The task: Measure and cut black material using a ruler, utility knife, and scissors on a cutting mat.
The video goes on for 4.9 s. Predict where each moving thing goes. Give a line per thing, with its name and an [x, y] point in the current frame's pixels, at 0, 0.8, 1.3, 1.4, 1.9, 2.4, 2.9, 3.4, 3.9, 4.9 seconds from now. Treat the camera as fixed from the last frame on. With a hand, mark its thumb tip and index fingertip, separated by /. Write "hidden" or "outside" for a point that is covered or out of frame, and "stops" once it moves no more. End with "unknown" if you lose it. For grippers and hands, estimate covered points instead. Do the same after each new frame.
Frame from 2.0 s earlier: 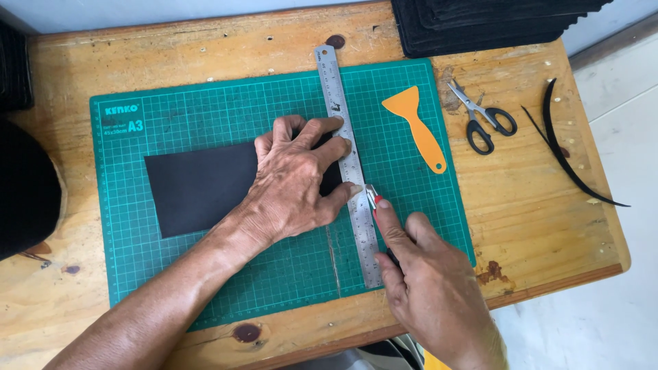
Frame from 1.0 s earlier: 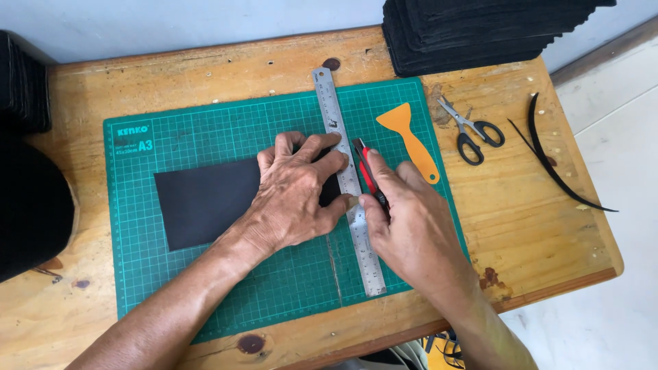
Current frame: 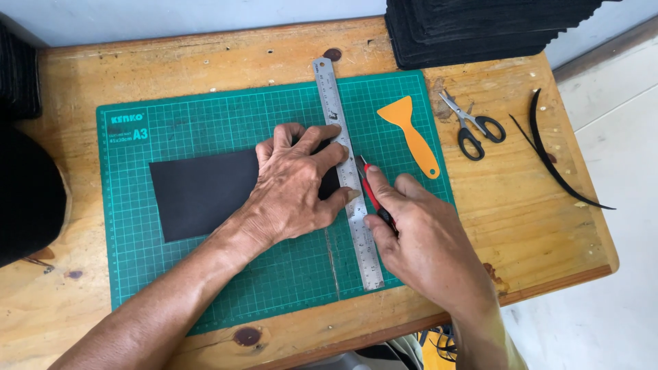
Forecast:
black rectangular material piece: [243, 190] [243, 190] [245, 191] [244, 192] [244, 191] [243, 190] [241, 190] [233, 187] [285, 202] [172, 204]
steel ruler: [347, 174] [347, 174] [346, 174] [344, 174] [340, 174] [340, 174] [338, 176] [342, 173] [341, 169] [349, 141]
red utility knife: [374, 199] [385, 245] [438, 202] [436, 202] [443, 207] [451, 212] stops
orange plastic scraper: [409, 133] [409, 133] [409, 133] [409, 133] [409, 133] [409, 133] [409, 133] [409, 133] [409, 133] [415, 114]
thin short black offcut sliver: hidden hidden hidden hidden hidden [360, 172] [405, 150] [449, 129] stops
left hand: [350, 197]/[344, 161] [351, 197]/[345, 161] [348, 198]/[344, 154] [344, 198]/[340, 155] [339, 197]/[334, 151] [341, 197]/[335, 151] [338, 198]/[333, 154] [338, 187]/[322, 127] [312, 187]/[304, 140] [157, 79]/[170, 84]
right hand: [368, 219]/[369, 168] [378, 271]/[382, 215] [438, 220]/[447, 184] [414, 221]/[445, 182] [382, 174]/[389, 163] [376, 179]/[382, 188] [463, 104]/[471, 114] [352, 214]/[357, 183] [354, 192]/[354, 161] [416, 133]/[420, 115]

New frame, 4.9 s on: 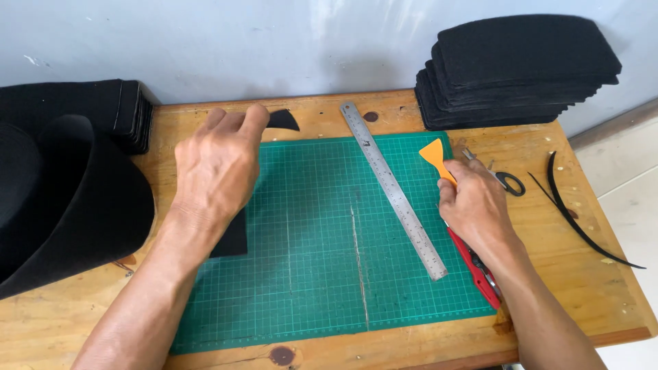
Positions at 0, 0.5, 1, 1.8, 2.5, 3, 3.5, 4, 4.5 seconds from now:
black rectangular material piece: [236, 224] [313, 195] [329, 251] [317, 241] [303, 231] [300, 233] [306, 236] [318, 235] [324, 241]
orange plastic scraper: [440, 165] [448, 167] [385, 194] [346, 210] [317, 192] [312, 187] [328, 215] [341, 202] [357, 179]
left hand: [248, 129]/[256, 133] [327, 237]/[316, 207] [345, 267]/[320, 220] [342, 296]/[323, 241] [342, 294]/[321, 240] [343, 295]/[321, 240] [347, 295]/[324, 240] stops
right hand: [441, 181]/[444, 166] [456, 186]/[451, 153] [398, 215]/[385, 188] [356, 233]/[344, 206] [324, 205]/[313, 190] [319, 198]/[305, 187] [332, 236]/[324, 209] [348, 222]/[335, 197] [364, 197]/[351, 173]

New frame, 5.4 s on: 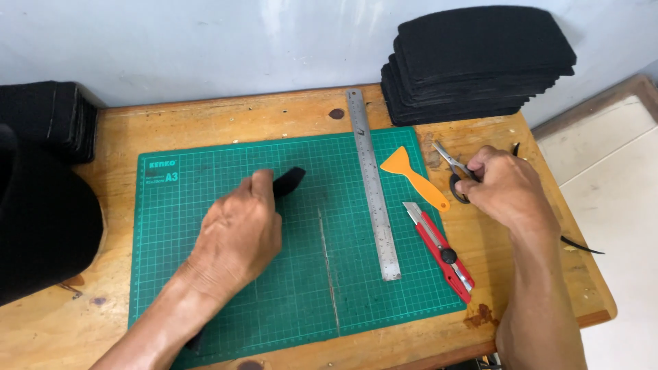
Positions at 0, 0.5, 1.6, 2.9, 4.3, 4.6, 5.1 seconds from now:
black rectangular material piece: [283, 187] [192, 227] [208, 237] [208, 249] [219, 254] [221, 256] [226, 259]
black-handled scissors: [460, 170] [461, 164] [334, 205] [315, 215] [319, 211] stops
left hand: [257, 205]/[266, 198] [242, 162]/[236, 159] [272, 179]/[267, 154] [271, 180]/[265, 173] [284, 186]/[265, 190] [279, 176]/[276, 180] [283, 181]/[282, 185]
right hand: [460, 186]/[471, 172] [464, 181]/[483, 172] [333, 229]/[345, 238] [317, 239]/[323, 249] [322, 229]/[334, 245] [319, 233]/[323, 245] [318, 235]/[323, 245]

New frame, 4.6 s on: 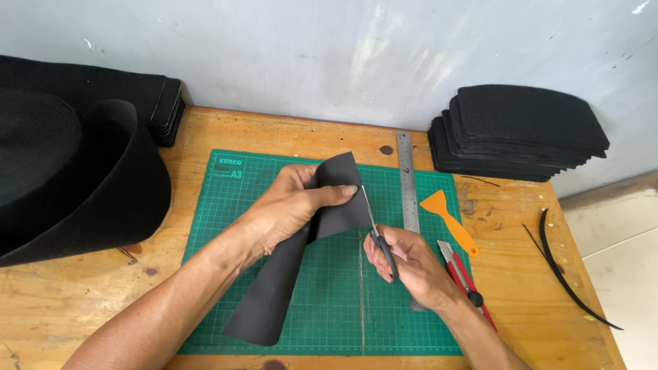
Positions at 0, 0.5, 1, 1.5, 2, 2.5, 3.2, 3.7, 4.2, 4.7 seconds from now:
black rectangular material piece: [290, 252] [293, 255] [293, 258] [296, 263] [295, 270] [295, 271] [297, 274] [297, 273] [271, 251] [244, 243]
black-handled scissors: [375, 231] [375, 229] [378, 229] [380, 229] [382, 226] [379, 225] [379, 223] [379, 222] [403, 219] [413, 214]
left hand: [355, 192]/[351, 195] [356, 197]/[354, 201] [353, 188]/[356, 192] [357, 192]/[356, 200] [359, 195]/[360, 208] [363, 196]/[362, 215] [365, 202]/[369, 219] [365, 202]/[367, 217] [328, 180]/[334, 184] [310, 187]/[320, 187]
right hand: [373, 251]/[374, 262] [372, 252]/[374, 263] [376, 250]/[375, 260] [378, 250]/[375, 262] [379, 247]/[382, 258] [378, 245]/[383, 264] [377, 239]/[382, 265] [375, 240]/[384, 264] [415, 222]/[411, 264] [413, 226]/[411, 255]

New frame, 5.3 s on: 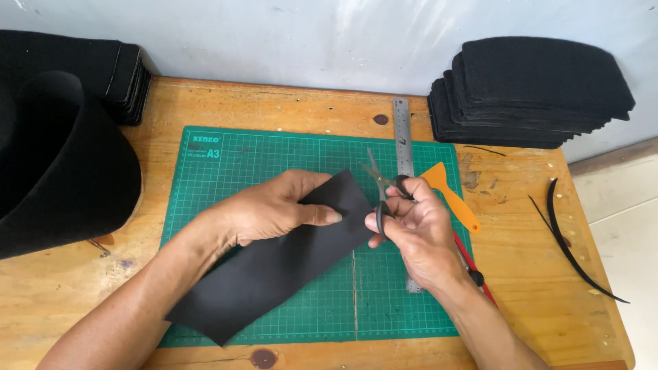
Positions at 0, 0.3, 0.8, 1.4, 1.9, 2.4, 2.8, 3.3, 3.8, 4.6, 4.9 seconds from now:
black rectangular material piece: [280, 257] [284, 268] [271, 267] [307, 269] [292, 257] [288, 251] [293, 255] [290, 257] [317, 275] [323, 275] [322, 276]
black-handled scissors: [383, 187] [379, 186] [375, 190] [391, 178] [397, 185] [367, 212] stops
left hand: [345, 217]/[355, 214] [349, 231]/[339, 216] [361, 193]/[342, 189] [366, 211]/[359, 187] [353, 186]/[348, 180] [343, 166]/[343, 166] [344, 171]/[345, 168] [347, 171]/[346, 176] [357, 183]/[357, 198] stops
right hand: [368, 216]/[387, 190] [362, 215]/[380, 193] [374, 216]/[406, 194] [369, 207]/[393, 189] [381, 203]/[379, 200] [363, 234]/[368, 247] [362, 229]/[365, 249] [363, 230]/[365, 250] [362, 241]/[358, 247] [356, 240]/[344, 238] [353, 241]/[346, 243]

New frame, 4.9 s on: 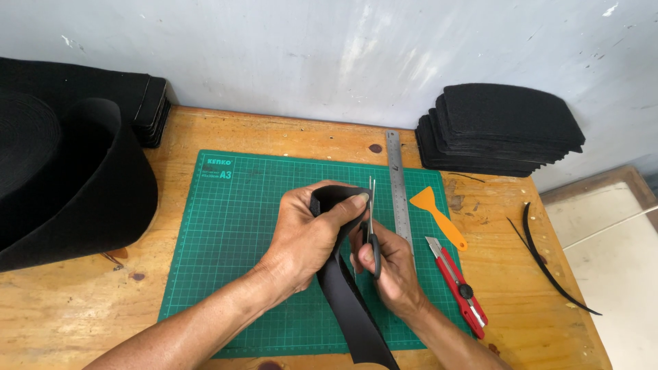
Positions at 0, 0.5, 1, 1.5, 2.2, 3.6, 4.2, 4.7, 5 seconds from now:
black rectangular material piece: [335, 280] [328, 281] [326, 279] [316, 274] [301, 271] [278, 270] [273, 270] [314, 274] [327, 291]
black-handled scissors: [371, 226] [372, 227] [374, 227] [371, 227] [367, 231] [364, 239] [363, 239] [429, 194] [414, 199]
left hand: [364, 197]/[366, 207] [367, 199]/[364, 211] [369, 200]/[369, 206] [364, 200]/[364, 206] [357, 206]/[359, 205] [344, 216]/[346, 216] [343, 216]/[343, 216] [350, 207]/[351, 209] [367, 232]/[364, 230]
right hand: [361, 248]/[352, 253] [365, 249]/[357, 257] [368, 250]/[357, 257] [366, 254]/[360, 265] [364, 259]/[365, 272] [362, 263]/[376, 277] [365, 263]/[369, 276] [420, 214]/[398, 200] [391, 223]/[413, 204]

